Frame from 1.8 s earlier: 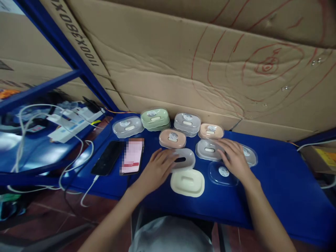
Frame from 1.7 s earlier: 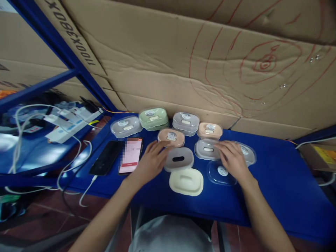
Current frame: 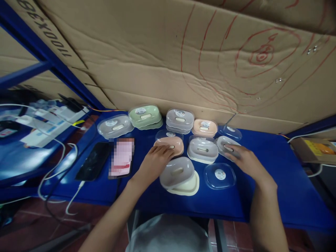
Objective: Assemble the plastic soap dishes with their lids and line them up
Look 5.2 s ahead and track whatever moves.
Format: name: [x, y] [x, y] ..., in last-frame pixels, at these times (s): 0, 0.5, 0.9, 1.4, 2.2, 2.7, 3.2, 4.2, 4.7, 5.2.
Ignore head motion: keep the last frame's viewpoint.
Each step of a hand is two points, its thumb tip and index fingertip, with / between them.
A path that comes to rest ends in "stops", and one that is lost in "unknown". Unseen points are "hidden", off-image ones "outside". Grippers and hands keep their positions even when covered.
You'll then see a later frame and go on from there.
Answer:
pink soap dish tray: [170, 146] [165, 146] [152, 151] [140, 152] stops
cream soap dish base: hidden [175, 156] [168, 158] stops
gray soap dish tray: [228, 146] [230, 150] [237, 159] stops
pink soap dish tray: [205, 128] [205, 128] [203, 128] [206, 131] [210, 127] [215, 134] stops
cream soap dish base: hidden hidden hidden hidden [203, 135] [197, 134] [190, 133] [200, 131] [200, 131] hidden
gray soap dish tray: [180, 118] [180, 118] [180, 118] [181, 118] [182, 123] [188, 120] stops
gray soap dish tray: [179, 128] [179, 128] [179, 128] [179, 128] [179, 128] [179, 128] [179, 128] [181, 132] [174, 133] [170, 136]
green soap dish tray: [144, 115] [144, 115] [144, 115] [144, 115] [144, 115] [144, 115] [144, 115] [144, 115] [149, 115] [160, 120]
clear lid with sticker: [142, 111] [142, 111] [142, 111] [142, 111] [142, 111] [142, 111] [142, 111] [142, 111] [150, 110] [159, 109]
left hand: [170, 156]/[175, 151] [164, 155]/[170, 149] [164, 147]/[171, 141] [177, 119]/[177, 113] [179, 133]/[183, 131] [188, 121]/[190, 120] [164, 126]/[170, 122] [186, 124]/[183, 115] [150, 126]/[151, 104] [165, 119]/[164, 103]
right hand: [227, 152]/[225, 145] [230, 150]/[224, 144] [210, 135]/[208, 122] [211, 132]/[206, 131] [213, 127]/[209, 124] [184, 138]/[182, 129] [199, 133]/[195, 127] [188, 146]/[183, 141] [183, 139]/[178, 135] [189, 129]/[186, 120]

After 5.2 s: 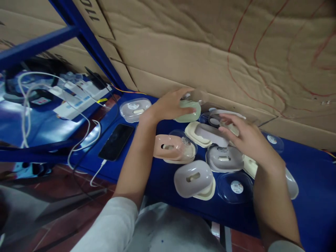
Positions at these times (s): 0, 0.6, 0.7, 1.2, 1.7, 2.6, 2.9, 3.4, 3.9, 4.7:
green soap dish tray: [188, 111] [199, 112] [198, 112] [196, 107] [217, 106] [233, 120] [232, 115] stops
green soap dish tray: [167, 105] [167, 105] [167, 105] [167, 105] [167, 105] [167, 105] [173, 108] [204, 110] [211, 112] [211, 123]
clear lid with sticker: [191, 98] [205, 104] [202, 108] [186, 125] stops
cream soap dish base: hidden hidden hidden hidden [222, 90] [216, 107] [202, 111] stops
left hand: [193, 111]/[194, 91] [193, 103]/[200, 102] [193, 113]/[199, 109] [187, 105]/[196, 99] [211, 110]/[212, 94] [194, 109]/[200, 100] [170, 118]/[173, 97] [199, 112]/[200, 106] [208, 102]/[209, 111] [197, 104]/[192, 101]
right hand: [222, 128]/[218, 116] [215, 120]/[221, 100] [218, 119]/[224, 98] [205, 127]/[205, 108] [222, 116]/[234, 97] [242, 113]/[243, 107] [244, 114]/[248, 109] [210, 127]/[205, 107] [209, 129]/[209, 108] [216, 130]/[211, 122]

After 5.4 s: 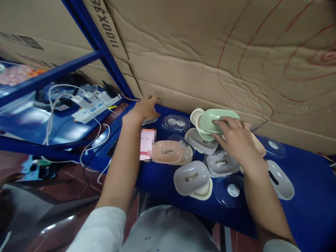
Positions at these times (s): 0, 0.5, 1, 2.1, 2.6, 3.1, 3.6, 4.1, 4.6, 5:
gray soap dish tray: [192, 177] [192, 177] [192, 177] [192, 177] [192, 177] [192, 177] [192, 177] [192, 176] [197, 184] [195, 186]
cream soap dish base: [204, 191] [204, 191] [204, 191] [204, 191] [204, 191] [204, 191] [204, 191] [204, 191] [197, 198] hidden
green soap dish tray: [220, 120] [228, 116] [262, 142] stops
gray soap dish tray: [149, 118] [155, 109] [189, 134] [198, 128] [180, 114] [160, 111] [156, 113] stops
clear lid with sticker: [149, 108] [154, 106] [183, 121] [186, 119] [166, 107] [158, 109] [179, 117] stops
cream soap dish base: hidden [211, 123] [208, 130] stops
cream soap dish base: hidden hidden hidden [191, 137] [200, 133] [239, 137] [243, 140] [250, 134] stops
left hand: [160, 116]/[160, 98] [161, 117]/[153, 100] [186, 116]/[189, 120] [192, 126]/[184, 118] [174, 114]/[164, 103] [165, 120]/[160, 107] [181, 126]/[183, 111] [186, 195]/[190, 186] [182, 198]/[192, 192] [182, 198]/[188, 193]
right hand: [216, 132]/[215, 122] [225, 124]/[233, 107] [202, 133]/[195, 121] [198, 135]/[202, 129] [208, 141]/[205, 139] [249, 148]/[242, 140] [243, 153]/[252, 137] [228, 182]/[226, 173] [206, 205]/[205, 194] [218, 210]/[218, 192]

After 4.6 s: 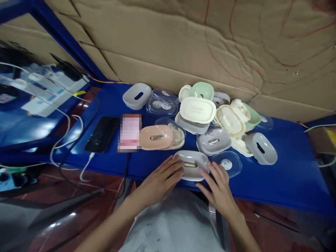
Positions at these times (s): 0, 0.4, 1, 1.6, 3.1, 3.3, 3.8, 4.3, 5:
gray soap dish tray: [191, 165] [189, 167] [200, 167] [198, 165] [293, 137] [282, 129] stops
clear lid with sticker: [227, 165] [225, 163] [202, 164] [199, 160] [293, 135] [283, 127] stops
gray soap dish tray: [214, 141] [214, 141] [214, 141] [214, 141] [214, 141] [214, 141] [214, 141] [218, 150] [215, 166]
cream soap dish base: hidden hidden hidden hidden hidden hidden [211, 153] [207, 163] [192, 173]
left hand: [177, 180]/[186, 173] [177, 180]/[182, 175] [186, 186]/[192, 159] [184, 181]/[192, 157] [161, 157]/[166, 151] [160, 154]/[161, 145] [187, 170]/[195, 165] [202, 169]/[203, 155] [179, 181]/[182, 169]
right hand: [201, 182]/[200, 173] [212, 184]/[211, 169] [212, 192]/[210, 174] [205, 187]/[198, 172] [278, 151]/[298, 145] [278, 153]/[292, 144] [226, 158]/[229, 144] [223, 163]/[221, 158] [224, 181]/[219, 173]

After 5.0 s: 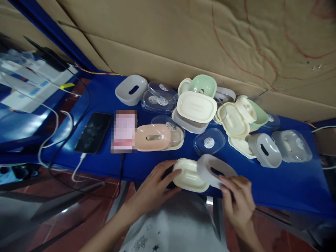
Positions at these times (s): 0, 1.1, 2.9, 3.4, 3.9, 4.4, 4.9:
gray soap dish tray: [217, 172] [190, 177] [309, 180] [301, 170] [304, 166] stops
clear lid with sticker: [209, 142] [209, 142] [324, 185] [303, 167] [306, 164] stops
gray soap dish tray: [265, 150] [265, 150] [265, 150] [265, 150] [265, 150] [241, 159] [210, 164]
cream soap dish base: [242, 147] [242, 147] [242, 147] [242, 147] [242, 147] [222, 152] [193, 172]
left hand: [177, 184]/[181, 172] [173, 187]/[181, 179] [169, 173]/[176, 167] [171, 174]/[178, 172] [171, 172]/[178, 170] [178, 177]/[186, 172] [184, 177]/[194, 171]
right hand: [225, 186]/[221, 179] [218, 164]/[215, 149] [280, 189]/[335, 195] [280, 172]/[319, 175] [271, 160]/[288, 152] [230, 169]/[232, 158] [208, 179]/[204, 170]

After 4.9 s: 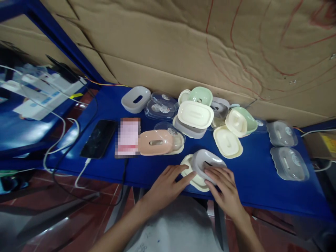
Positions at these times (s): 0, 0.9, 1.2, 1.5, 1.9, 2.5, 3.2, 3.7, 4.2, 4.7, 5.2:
clear lid with sticker: [169, 132] [169, 133] [176, 140] [195, 164] [196, 172] [196, 174] [237, 164] [292, 130] [293, 129] [298, 129] [298, 129]
gray soap dish tray: [209, 167] [196, 167] [196, 167] [195, 171] [196, 175] [196, 177] [235, 167] [290, 133] [291, 132] [297, 132] [297, 132]
cream soap dish base: [196, 115] [196, 115] [196, 115] [196, 115] [196, 115] [196, 115] [196, 115] [196, 115] [196, 115] [203, 148] [190, 173]
left hand: [185, 180]/[194, 173] [172, 154]/[178, 143] [177, 156]/[183, 148] [198, 186]/[205, 181] [192, 187]/[198, 168] [183, 184]/[193, 173] [182, 182]/[187, 167] [180, 175]/[186, 169] [179, 174]/[186, 169] [193, 172]/[202, 162] [181, 185]/[187, 182]
right hand: [208, 181]/[203, 172] [197, 183]/[193, 171] [198, 179]/[198, 165] [201, 181]/[202, 163] [206, 189]/[201, 172] [198, 191]/[191, 179] [235, 181]/[248, 168] [283, 133]/[304, 128] [283, 134]/[311, 126] [223, 167]/[222, 157] [197, 144]/[193, 134]

